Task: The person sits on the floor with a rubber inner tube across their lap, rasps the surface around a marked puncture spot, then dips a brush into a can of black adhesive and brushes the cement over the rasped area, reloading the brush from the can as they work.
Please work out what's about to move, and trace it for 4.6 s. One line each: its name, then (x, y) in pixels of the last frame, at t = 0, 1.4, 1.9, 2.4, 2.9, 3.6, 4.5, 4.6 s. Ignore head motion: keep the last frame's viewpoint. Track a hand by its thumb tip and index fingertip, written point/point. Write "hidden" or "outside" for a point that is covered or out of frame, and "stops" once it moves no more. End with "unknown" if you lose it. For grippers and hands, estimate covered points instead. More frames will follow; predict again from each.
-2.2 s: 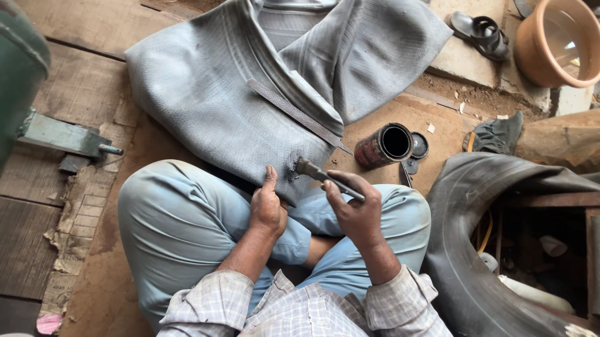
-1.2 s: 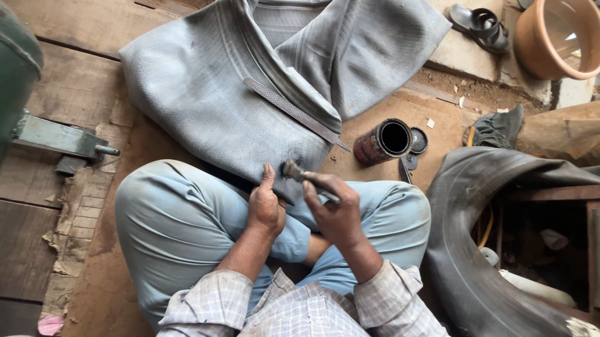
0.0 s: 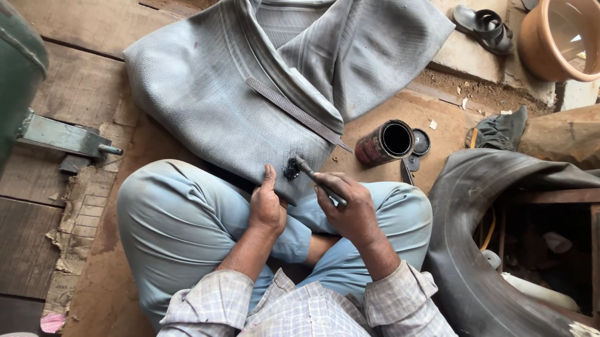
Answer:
adhesive brush: (317, 179) (330, 156) (330, 157) (317, 184) (326, 175) (314, 172) (321, 168) (316, 178)
right hand: (316, 189)/(317, 175) (340, 152)/(332, 155) (330, 158)/(331, 147) (318, 192)/(318, 179) (320, 183)/(320, 171) (314, 183)/(313, 171) (321, 176)/(318, 167) (317, 183)/(315, 174)

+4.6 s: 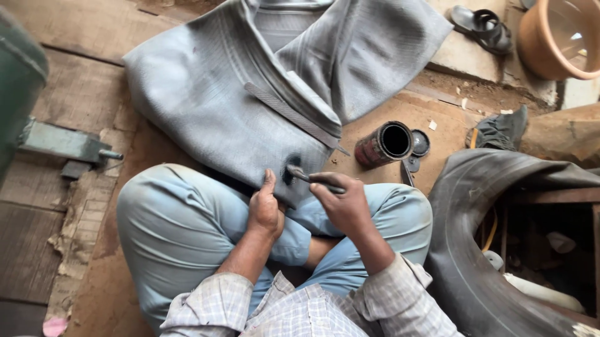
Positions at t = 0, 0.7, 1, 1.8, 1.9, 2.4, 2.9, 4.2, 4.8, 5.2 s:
adhesive brush: (314, 180) (321, 179) (319, 171) (320, 173) (317, 170) (321, 171) (328, 177) (325, 168) (315, 175) (320, 164)
right hand: (315, 184)/(313, 175) (326, 185)/(322, 176) (324, 175)/(320, 168) (324, 175)/(319, 168) (324, 171)/(318, 164) (323, 176)/(320, 167) (327, 180)/(324, 172) (325, 166)/(321, 164) (319, 168)/(314, 169) (323, 160)/(319, 159)

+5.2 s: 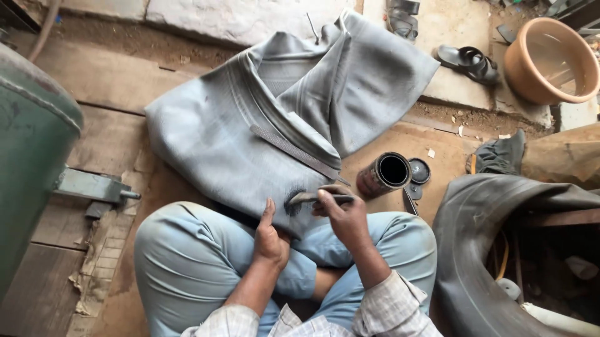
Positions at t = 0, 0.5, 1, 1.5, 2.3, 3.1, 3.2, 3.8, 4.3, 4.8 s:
adhesive brush: (319, 198) (320, 202) (322, 204) (319, 209) (331, 202) (319, 214) (316, 215) (318, 216) (320, 209) (324, 207)
right hand: (321, 193)/(318, 193) (315, 201)/(315, 194) (312, 209)/(312, 198) (307, 214)/(307, 201) (320, 210)/(321, 198) (311, 219)/(313, 209) (310, 219)/(310, 209) (309, 215)/(310, 205) (314, 208)/(314, 201) (315, 209)/(316, 200)

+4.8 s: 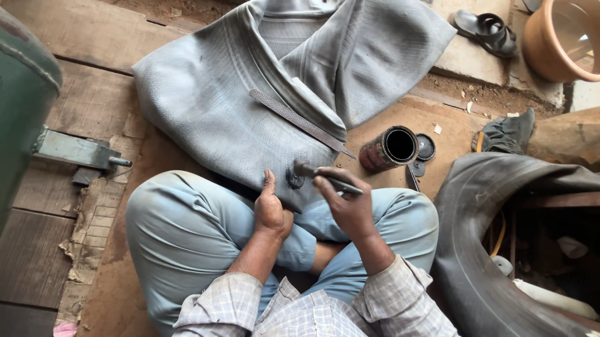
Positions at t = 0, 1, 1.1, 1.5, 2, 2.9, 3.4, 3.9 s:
adhesive brush: (327, 179) (338, 165) (330, 170) (341, 167) (352, 175) (343, 121) stops
round can lid: (425, 147) (425, 147) (425, 147) (425, 147) (425, 147) (442, 137) (431, 133) (417, 130)
light gray rubber inner tube: (277, 97) (278, 95) (275, 96) (280, 97) (283, 97) (317, 79) stops
right hand: (318, 180)/(319, 171) (327, 169)/(329, 159) (327, 171)/(328, 160) (331, 172)/(331, 161) (339, 176)/(341, 166) (437, 147)/(452, 134) (420, 145)/(433, 120) (411, 155)/(427, 135)

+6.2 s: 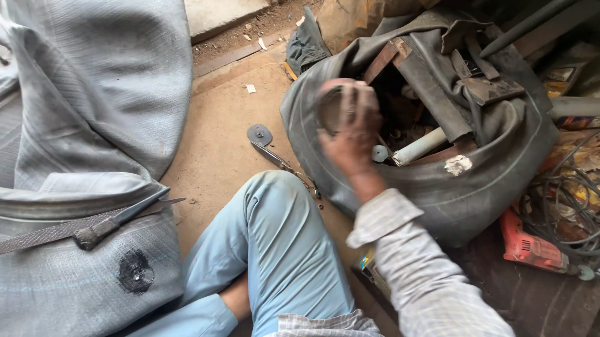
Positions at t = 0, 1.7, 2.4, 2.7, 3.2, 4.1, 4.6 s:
adhesive brush: (120, 219) (120, 219) (81, 247) (158, 204) (150, 320) (147, 259) (117, 270)
red adhesive can: (345, 109) (362, 111) stops
light gray rubber inner tube: (80, 187) (80, 187) (80, 187) (80, 187) (52, 214) (37, 220) (43, 221)
right hand: (320, 130)/(348, 83) (255, 152)/(251, 133) (136, 222)/(129, 210) (172, 170)/(167, 171) (175, 306)/(167, 276) (168, 245)/(153, 239) (126, 260)/(124, 252)

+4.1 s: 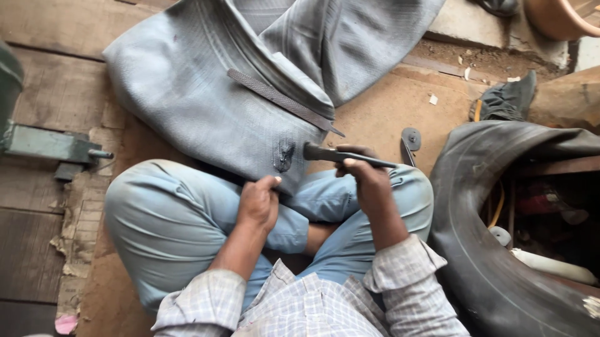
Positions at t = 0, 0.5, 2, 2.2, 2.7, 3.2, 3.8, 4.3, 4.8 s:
adhesive brush: (347, 157) (326, 147) (329, 150) (327, 150) (330, 149) (331, 153) (326, 150) (324, 149) (320, 148)
left hand: (275, 189)/(280, 184) (278, 183)/(270, 186) (276, 184)/(268, 189) (276, 184)/(268, 188) (274, 183)/(268, 188) (264, 161)/(272, 152) (249, 159)/(268, 151) stops
right hand: (350, 162)/(341, 149) (320, 146)/(317, 141) (323, 149)/(322, 141) (324, 150)/(323, 144) (325, 150)/(323, 141) (329, 152)/(325, 147) (322, 152)/(319, 143) (320, 151)/(317, 141) (320, 147)/(315, 139)

